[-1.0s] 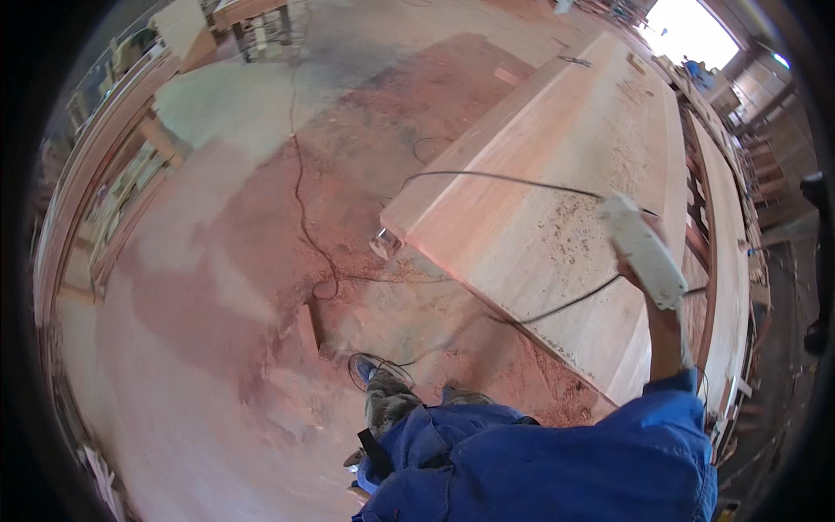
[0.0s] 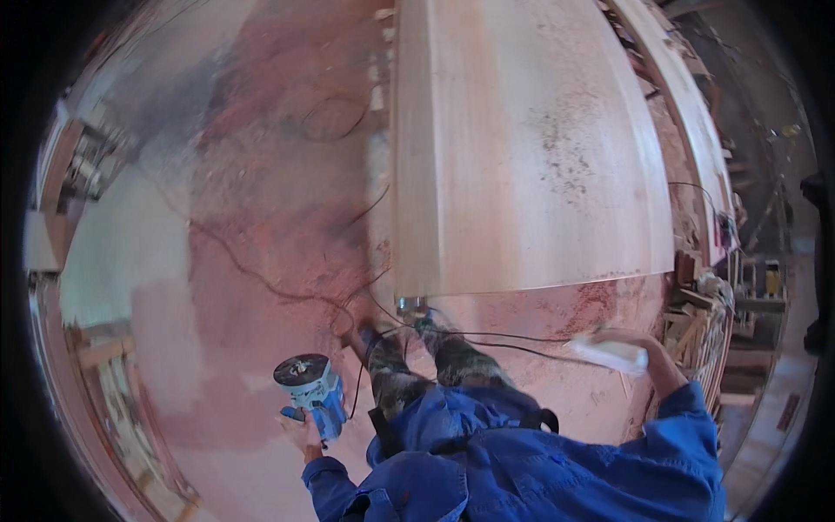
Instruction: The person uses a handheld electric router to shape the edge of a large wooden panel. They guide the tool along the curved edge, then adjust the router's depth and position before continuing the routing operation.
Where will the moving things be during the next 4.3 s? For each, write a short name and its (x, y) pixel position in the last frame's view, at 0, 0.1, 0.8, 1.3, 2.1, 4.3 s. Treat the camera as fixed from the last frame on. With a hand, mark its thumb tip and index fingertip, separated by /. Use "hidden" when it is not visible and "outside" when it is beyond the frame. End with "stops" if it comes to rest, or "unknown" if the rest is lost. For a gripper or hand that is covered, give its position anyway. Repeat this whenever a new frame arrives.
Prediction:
blue electric router: (313, 395) (311, 384) (317, 383) (334, 374) (350, 362) (330, 349)
white power strip: (611, 355) (669, 349) (592, 157) (592, 153) (584, 154) (426, 240)
left hand: (303, 411)/(282, 411) (301, 398)/(281, 396) (303, 395)/(273, 386) (316, 390)/(284, 380) (332, 376)/(315, 373) (316, 374)/(292, 371)
right hand: (592, 343)/(586, 347) (647, 337)/(636, 344) (606, 152)/(601, 168) (649, 129)/(647, 135) (586, 143)/(600, 156) (384, 332)/(370, 333)

